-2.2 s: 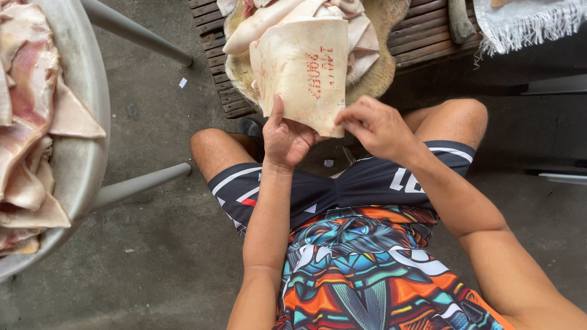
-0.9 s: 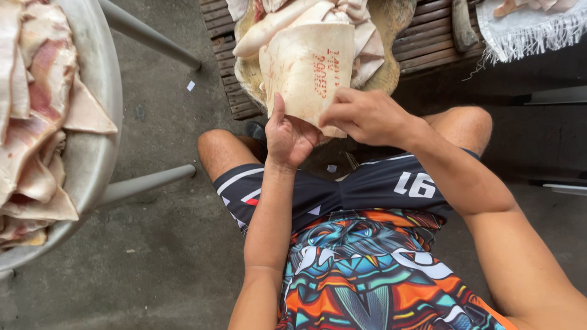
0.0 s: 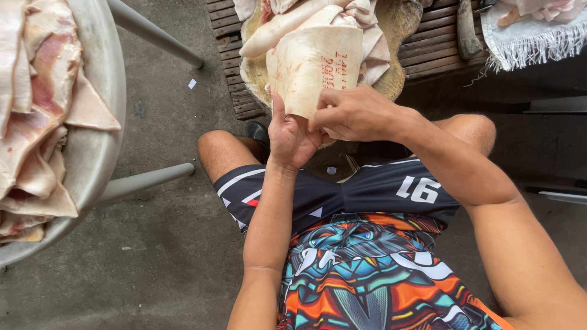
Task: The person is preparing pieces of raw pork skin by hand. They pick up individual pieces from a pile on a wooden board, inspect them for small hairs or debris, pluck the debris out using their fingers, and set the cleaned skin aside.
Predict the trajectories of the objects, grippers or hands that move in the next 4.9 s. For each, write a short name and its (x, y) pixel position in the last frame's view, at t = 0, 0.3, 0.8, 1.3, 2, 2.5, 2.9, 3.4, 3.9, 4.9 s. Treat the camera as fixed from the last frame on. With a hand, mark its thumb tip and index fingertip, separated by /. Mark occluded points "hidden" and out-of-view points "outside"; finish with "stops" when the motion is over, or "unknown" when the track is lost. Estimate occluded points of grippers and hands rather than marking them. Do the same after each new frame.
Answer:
left hand: (270, 93)/(320, 79) (264, 95)/(322, 81) (263, 91)/(330, 79) (252, 92)/(329, 80) (247, 97)/(317, 80) (246, 101)/(318, 84) (244, 102)/(316, 83) (246, 103)/(316, 87) (246, 107)/(313, 91) (250, 111)/(311, 92)
right hand: (330, 134)/(319, 129) (336, 137)/(326, 137) (336, 131)/(328, 123) (345, 136)/(334, 139) (335, 136)/(328, 137) (341, 126)/(329, 127) (337, 115)/(325, 113) (344, 130)/(333, 129) (343, 151)/(335, 147) (346, 135)/(342, 129)

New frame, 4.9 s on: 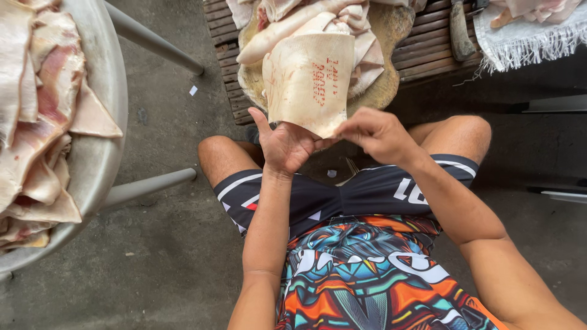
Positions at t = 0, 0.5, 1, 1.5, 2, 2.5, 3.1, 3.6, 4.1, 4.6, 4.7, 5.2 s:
pork skin sheet with red stamp: (309, 82) (309, 85) (311, 86) (310, 86) (310, 86) (311, 84) (312, 83) (308, 82) (308, 81) (279, 56) (283, 51) outside
small razor blade: hidden hidden hidden hidden hidden hidden hidden hidden (361, 148) (356, 171) (353, 153) (376, 74)
left hand: (249, 116)/(308, 97) (254, 115)/(311, 95) (253, 117)/(309, 94) (251, 116)/(308, 91) (251, 118)/(310, 96) (247, 114)/(314, 94) (247, 112)/(313, 92) (251, 109)/(305, 90) (296, 104)/(301, 88) (282, 80)/(276, 60) (288, 83)/(282, 63) outside
right hand: (342, 138)/(338, 133) (340, 117)/(333, 112) (343, 120)/(337, 116) (346, 137)/(341, 132) (340, 155)/(329, 151) (344, 149)/(328, 153) (349, 146)/(339, 145) (370, 163)/(368, 163) (368, 149)/(362, 146) (363, 166)/(356, 167) (362, 149)/(354, 149) (387, 72)/(378, 67)

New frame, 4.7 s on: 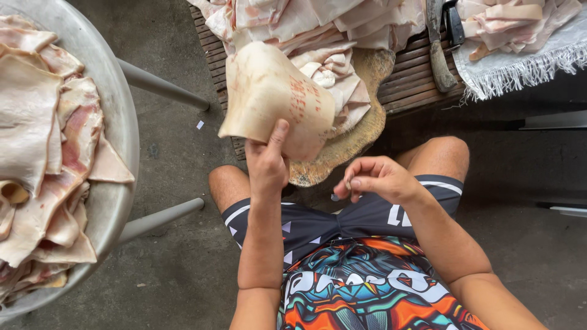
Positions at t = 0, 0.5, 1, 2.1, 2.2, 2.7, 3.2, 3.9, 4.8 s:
pork skin sheet with red stamp: (277, 99) (312, 21) outside hidden hidden hidden hidden hidden hidden
small razor blade: (349, 184) (362, 114) (346, 53) (367, 181) (379, 181) (375, 158) (373, 155) (364, 134) (367, 143)
small square pork skin piece: hidden hidden hidden (300, 82) (300, 82) (300, 82) (303, 79) (310, 99) (306, 125)
left hand: (282, 126)/(277, 108) (318, 47)/(319, 34) (313, 58)/(317, 50) (353, 173)/(345, 156) (355, 186)/(343, 170) (327, 149)/(320, 146) (310, 89)/(302, 67) (300, 126)/(311, 104) (299, 138)/(305, 107)
right hand: (356, 181)/(349, 181) (372, 112)/(363, 108) (355, 50)/(349, 46) (377, 180)/(368, 172) (390, 180)/(384, 172) (381, 157)/(374, 152) (379, 153)/(371, 149) (372, 128)/(365, 132) (376, 139)/(370, 136)

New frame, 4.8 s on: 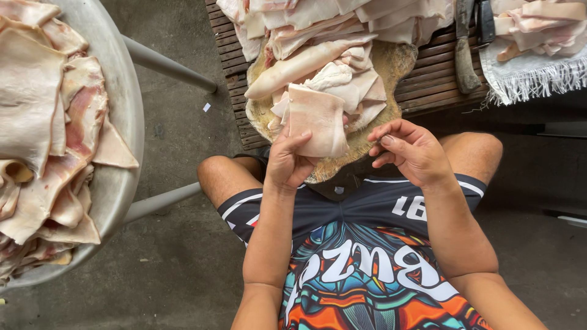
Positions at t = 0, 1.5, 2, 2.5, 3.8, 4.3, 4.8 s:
small square pork skin piece: (316, 121) (335, 144) stops
left hand: (309, 133)/(316, 100) (321, 143)/(324, 116) (323, 143)/(325, 114) (320, 143)/(323, 114) (317, 141)/(320, 114) (319, 141)/(324, 116) (320, 140)/(329, 118)
right hand: (389, 139)/(383, 135) (358, 142)/(354, 136) (361, 155)/(357, 150) (364, 161)/(358, 155) (352, 179)/(348, 174) (351, 183)/(346, 177) (339, 179)/(334, 172)

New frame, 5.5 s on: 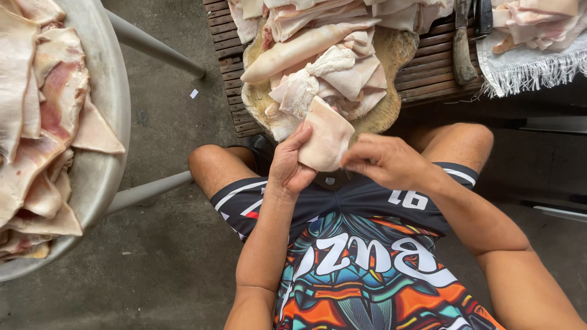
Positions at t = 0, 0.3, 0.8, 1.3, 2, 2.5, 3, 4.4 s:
small razor blade: hidden hidden hidden (358, 120) (345, 124) (332, 107) (322, 130) hidden
small square pork skin piece: (326, 136) (327, 131) (323, 131) (332, 140) (299, 101) (317, 87) (324, 93) outside
left hand: (308, 126)/(320, 109) (307, 119)/(322, 102) (305, 121)/(320, 105) (314, 137)/(336, 108) (295, 111)/(292, 90) (299, 88)/(312, 86) (305, 94)/(317, 95) outside
right hand: (350, 167)/(344, 159) (347, 147)/(343, 140) (348, 134)/(342, 128) (368, 122)/(362, 118) (353, 125)/(346, 120) (340, 110)/(332, 101) (331, 128)/(324, 121) (390, 107)/(382, 104)

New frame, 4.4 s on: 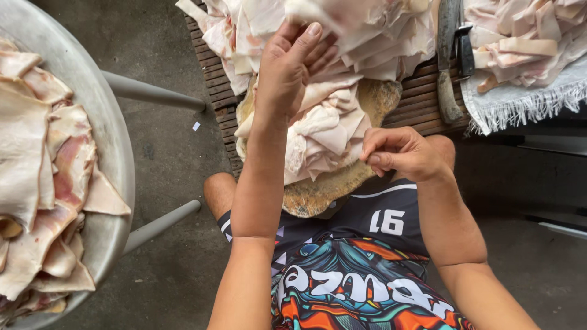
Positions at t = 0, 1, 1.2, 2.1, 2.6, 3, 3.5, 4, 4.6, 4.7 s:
small razor blade: hidden (376, 158) (367, 167) (356, 165) (349, 168) (355, 161) (355, 146) (323, 164) (324, 150) (325, 147)
long pork skin with orange stain: (332, 133) (339, 140) (318, 140) (325, 139) (326, 149) (327, 164) (333, 152) (332, 155) stops
left hand: (312, 31)/(319, 16) (318, 144)/(321, 145) (288, 153)/(286, 158) (294, 168)/(302, 154) (314, 185)/(312, 165) (312, 216)/(312, 193) (325, 178)/(325, 170) (311, 184)/(320, 164) (315, 205)/(324, 167) (314, 204)/(324, 166)
right hand: (376, 160)/(368, 156) (385, 156)/(378, 150) (377, 165)/(370, 160) (364, 166)/(356, 159) (356, 170)/(349, 163) (361, 160)/(356, 154) (359, 147)/(355, 141) (329, 164)/(324, 159) (324, 178)/(317, 173) (328, 154)/(323, 149)

